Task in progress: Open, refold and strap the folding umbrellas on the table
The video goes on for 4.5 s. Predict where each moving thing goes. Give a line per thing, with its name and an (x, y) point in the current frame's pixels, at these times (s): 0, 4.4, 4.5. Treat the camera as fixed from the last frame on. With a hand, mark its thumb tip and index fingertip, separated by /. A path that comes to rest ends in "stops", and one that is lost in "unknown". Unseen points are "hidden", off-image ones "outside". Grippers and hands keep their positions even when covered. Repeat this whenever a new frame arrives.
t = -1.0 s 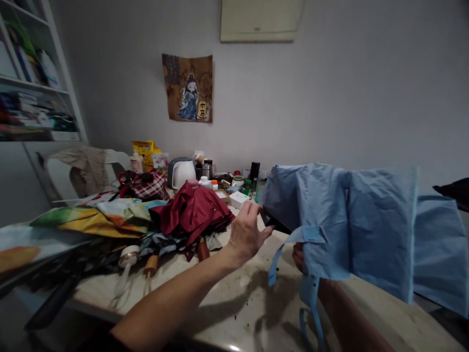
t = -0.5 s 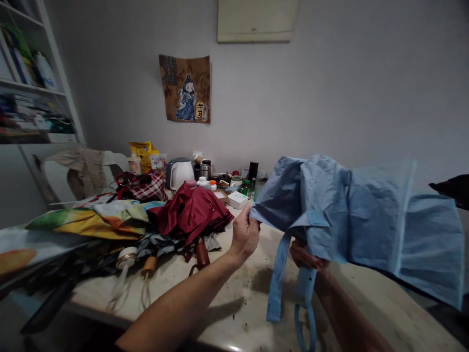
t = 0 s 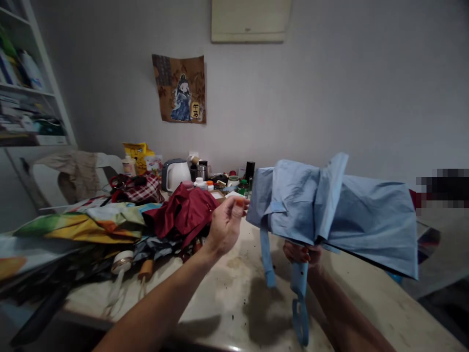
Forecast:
light blue folding umbrella: (306, 213) (249, 226) (247, 228)
left hand: (243, 200)/(248, 206) (229, 215)/(233, 216) (225, 219)/(233, 220)
right hand: (304, 244)/(305, 252) (258, 270)/(253, 259) (263, 272)/(251, 264)

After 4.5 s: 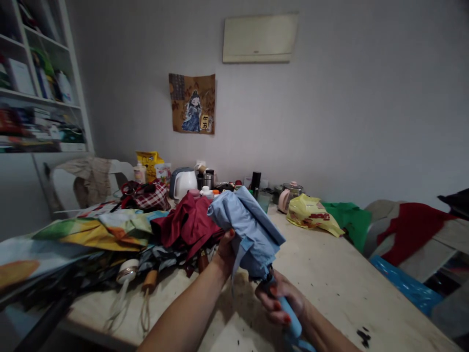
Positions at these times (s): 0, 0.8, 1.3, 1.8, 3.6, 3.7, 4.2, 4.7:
light blue folding umbrella: (254, 242) (273, 266) (280, 261) (277, 261) (273, 247) (273, 246) (279, 250) (275, 244)
left hand: (233, 231)/(240, 233) (278, 256)/(284, 250) (292, 275)/(297, 263) (291, 278)/(292, 260) (283, 272)/(281, 260) (283, 270)/(280, 257) (275, 247)/(266, 248) (282, 261)/(269, 244)
right hand: (272, 292)/(259, 282) (283, 234)/(274, 205) (273, 207)/(274, 195) (281, 217)/(281, 207) (273, 226)/(275, 221) (271, 227)/(273, 221) (281, 225)/(283, 222) (273, 228)/(277, 225)

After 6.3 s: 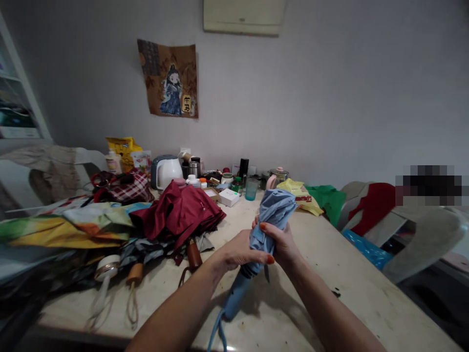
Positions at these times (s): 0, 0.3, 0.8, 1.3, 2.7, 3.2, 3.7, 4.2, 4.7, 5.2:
light blue folding umbrella: (263, 240) (262, 235) (233, 216) (237, 222) (277, 262) (270, 255) (261, 247) (242, 231) (243, 228) (249, 229)
left hand: (275, 263)/(269, 248) (268, 256)/(266, 249) (240, 219)/(242, 218) (239, 231)/(251, 231) (271, 283)/(296, 274) (264, 278)/(292, 274) (257, 264)/(271, 269) (242, 239)/(254, 238) (251, 236)/(246, 231) (257, 241)/(251, 227)
right hand: (262, 224)/(260, 220) (265, 221)/(258, 214) (237, 243)/(244, 239) (276, 213)/(282, 218) unknown

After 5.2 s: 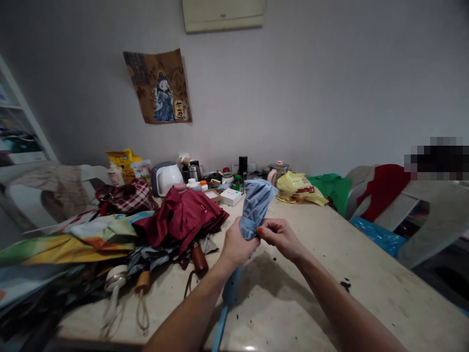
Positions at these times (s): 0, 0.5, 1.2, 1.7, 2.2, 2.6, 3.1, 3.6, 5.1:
light blue folding umbrella: (248, 227) (251, 231) (273, 251) (273, 243) (272, 242) (244, 226) (239, 226) (235, 225) (244, 228)
left hand: (258, 238)/(252, 225) (263, 231)/(255, 223) (275, 273)/(280, 251) (278, 261)/(272, 233) (277, 272)/(277, 261) (252, 243)/(252, 234) (249, 240)/(247, 232) (242, 238)/(242, 233) (253, 239)/(249, 227)
right hand: (258, 228)/(265, 240) (258, 226)/(266, 238) (272, 227)/(267, 217) (268, 216)/(273, 215) (268, 222)/(271, 216) (259, 223)/(254, 221) (262, 220)/(263, 226) (266, 224)/(271, 230) (258, 228)/(259, 236)

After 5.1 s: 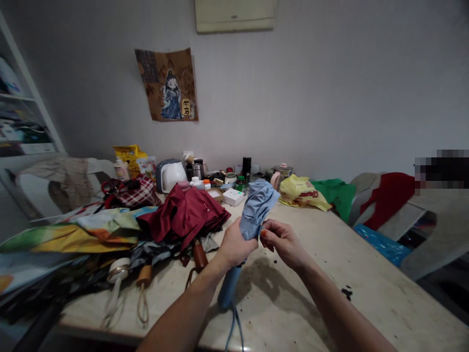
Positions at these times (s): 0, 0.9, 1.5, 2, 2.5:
light blue folding umbrella: (249, 228) (232, 217) (298, 224) (335, 228) (345, 235)
left hand: (256, 240)/(252, 228) (242, 218)/(235, 209) (250, 226)/(250, 220) (239, 241)/(237, 227) (175, 222)/(156, 205)
right hand: (262, 229)/(262, 237) (242, 248)/(244, 221) unknown

